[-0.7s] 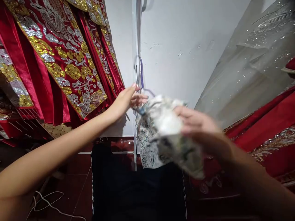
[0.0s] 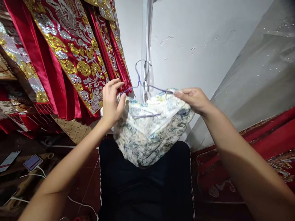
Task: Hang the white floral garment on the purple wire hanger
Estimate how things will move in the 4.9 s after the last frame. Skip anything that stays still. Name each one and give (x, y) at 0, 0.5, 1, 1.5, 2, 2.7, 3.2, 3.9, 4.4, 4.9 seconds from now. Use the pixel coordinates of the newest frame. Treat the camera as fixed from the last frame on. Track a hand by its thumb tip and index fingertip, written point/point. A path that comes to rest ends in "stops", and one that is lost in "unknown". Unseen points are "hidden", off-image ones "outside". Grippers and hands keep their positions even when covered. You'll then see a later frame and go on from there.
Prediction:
white floral garment: (147, 130) (148, 120) (155, 128) (148, 120) (151, 114) (145, 123) (142, 120) (145, 122) (145, 118) (146, 123)
purple wire hanger: (141, 95) (140, 81) (149, 99) (145, 83) (137, 77) (145, 91) stops
left hand: (128, 97)/(128, 89) (145, 107)/(146, 100) (152, 124)/(153, 121) (148, 102)/(149, 101) (140, 98)/(141, 98) (143, 121)/(143, 118) (139, 126)/(140, 122) (140, 135)/(135, 126) (152, 137)/(153, 138) (147, 94)/(150, 91)
right hand: (173, 96)/(173, 100) (168, 83)/(163, 89) (184, 103)/(177, 106) (171, 84)/(168, 87) (165, 74)/(167, 78) (164, 123)/(160, 126) (144, 129)/(143, 135) (143, 137)/(144, 142) (153, 92)/(154, 96) (149, 88)/(148, 95)

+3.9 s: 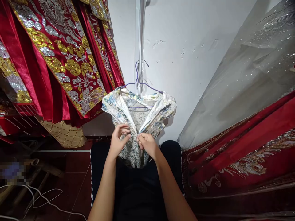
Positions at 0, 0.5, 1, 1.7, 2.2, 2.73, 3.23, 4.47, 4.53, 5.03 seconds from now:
white floral garment: (138, 123) (138, 119) (139, 124) (138, 124) (140, 147) (141, 134) (136, 130) (141, 123) (144, 120) (123, 150)
purple wire hanger: (138, 92) (138, 92) (138, 92) (138, 92) (138, 92) (138, 92) (145, 95) (137, 86) (136, 84) (110, 99)
left hand: (133, 136)/(128, 127) (145, 137)/(146, 139) (140, 95)/(142, 92) (112, 123)/(112, 125) (140, 123)/(142, 122) (128, 138)/(126, 141) (116, 110)/(113, 114) (111, 94)/(111, 97) (112, 93)/(112, 98) (116, 87)/(122, 94)
right hand: (136, 137)/(137, 143) (146, 93)/(147, 97) (141, 89)/(141, 95) (146, 124)/(144, 128) (145, 124)/(135, 127) (148, 101)/(146, 97) (155, 107)/(153, 110) (187, 93)/(170, 95) (192, 90)/(173, 91) (141, 127)/(137, 108)

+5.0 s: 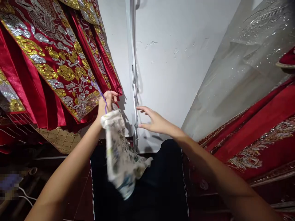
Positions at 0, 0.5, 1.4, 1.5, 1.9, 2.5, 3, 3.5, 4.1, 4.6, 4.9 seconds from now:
white floral garment: (121, 153) (137, 130) (135, 126) (136, 125) (135, 122) (142, 120) (145, 124) (141, 123) (139, 121) (143, 145) (141, 145)
purple wire hanger: (105, 103) (147, 98) (137, 95) stops
left hand: (110, 90)/(117, 97) (107, 115)/(113, 118) (127, 115)/(127, 121) (128, 121)/(129, 126) (134, 130)/(134, 136) (138, 139)/(140, 141) (143, 124)/(143, 122) (138, 100)/(139, 99) (101, 120)/(102, 121) (148, 119)/(149, 120) (135, 118)/(142, 120)
right hand: (138, 129)/(133, 110) (159, 117)/(164, 97) (149, 114)/(153, 95) (147, 120)/(148, 114) (137, 135)/(135, 140) (138, 129)/(136, 135) (145, 96)/(141, 101) (140, 102)/(139, 109) (142, 131)/(141, 137) (154, 117)/(138, 117) (141, 122)/(138, 119)

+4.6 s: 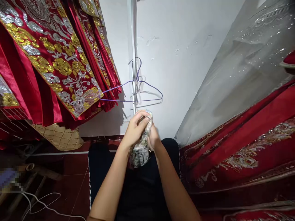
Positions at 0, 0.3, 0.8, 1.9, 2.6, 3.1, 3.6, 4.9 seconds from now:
white floral garment: (142, 142) (139, 143) (131, 135) (153, 120) (146, 118) (122, 166) (133, 127) (135, 126)
purple wire hanger: (135, 91) (135, 91) (135, 91) (141, 79) (148, 68) (127, 109) (118, 91) (133, 91)
left hand: (147, 116)/(148, 118) (134, 116)/(141, 118) (114, 129)/(112, 132) (120, 87)/(120, 85) (112, 87)/(113, 82) (136, 112)/(139, 116) (112, 89)/(109, 80) (130, 130)/(125, 127)
right hand: (154, 115)/(137, 115) (140, 120)/(137, 116) (146, 106)/(147, 109) unknown

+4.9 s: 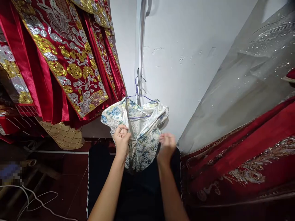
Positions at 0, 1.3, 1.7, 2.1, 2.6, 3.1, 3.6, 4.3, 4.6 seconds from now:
white floral garment: (137, 130) (141, 129) (136, 128) (135, 132) (136, 133) (135, 134) (139, 156) (140, 141) (126, 146)
left hand: (132, 134)/(127, 131) (138, 146)/(138, 142) (137, 151)/(141, 153) (135, 114)/(137, 108) (138, 105)/(139, 107) (105, 135)/(105, 133) (140, 135)/(144, 137) (126, 144)/(125, 145) (118, 138)/(114, 143)
right hand: (165, 132)/(163, 132) (137, 142)/(137, 149) (144, 105)/(143, 109) (140, 106)/(138, 112) (141, 109)/(140, 114) (141, 134)/(141, 139) (148, 131)/(136, 138) (147, 117)/(148, 113) (136, 116)/(135, 118)

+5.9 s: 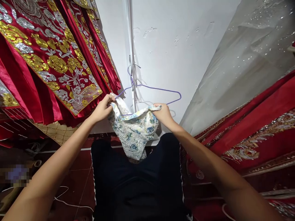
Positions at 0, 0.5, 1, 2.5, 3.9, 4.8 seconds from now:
white floral garment: (135, 129) (139, 124) (137, 124) (140, 124) (131, 117) (138, 116)
purple wire hanger: (141, 96) (130, 92) (127, 89) (150, 87) (139, 85) (139, 85)
left hand: (112, 107)/(116, 102) (109, 99)/(112, 97) (116, 92)/(116, 94) unknown
right hand: (153, 111)/(157, 114) (169, 100)/(170, 100) (162, 98)/(155, 104) (183, 87)/(180, 90) (136, 127)/(136, 134) (144, 85)/(142, 90)

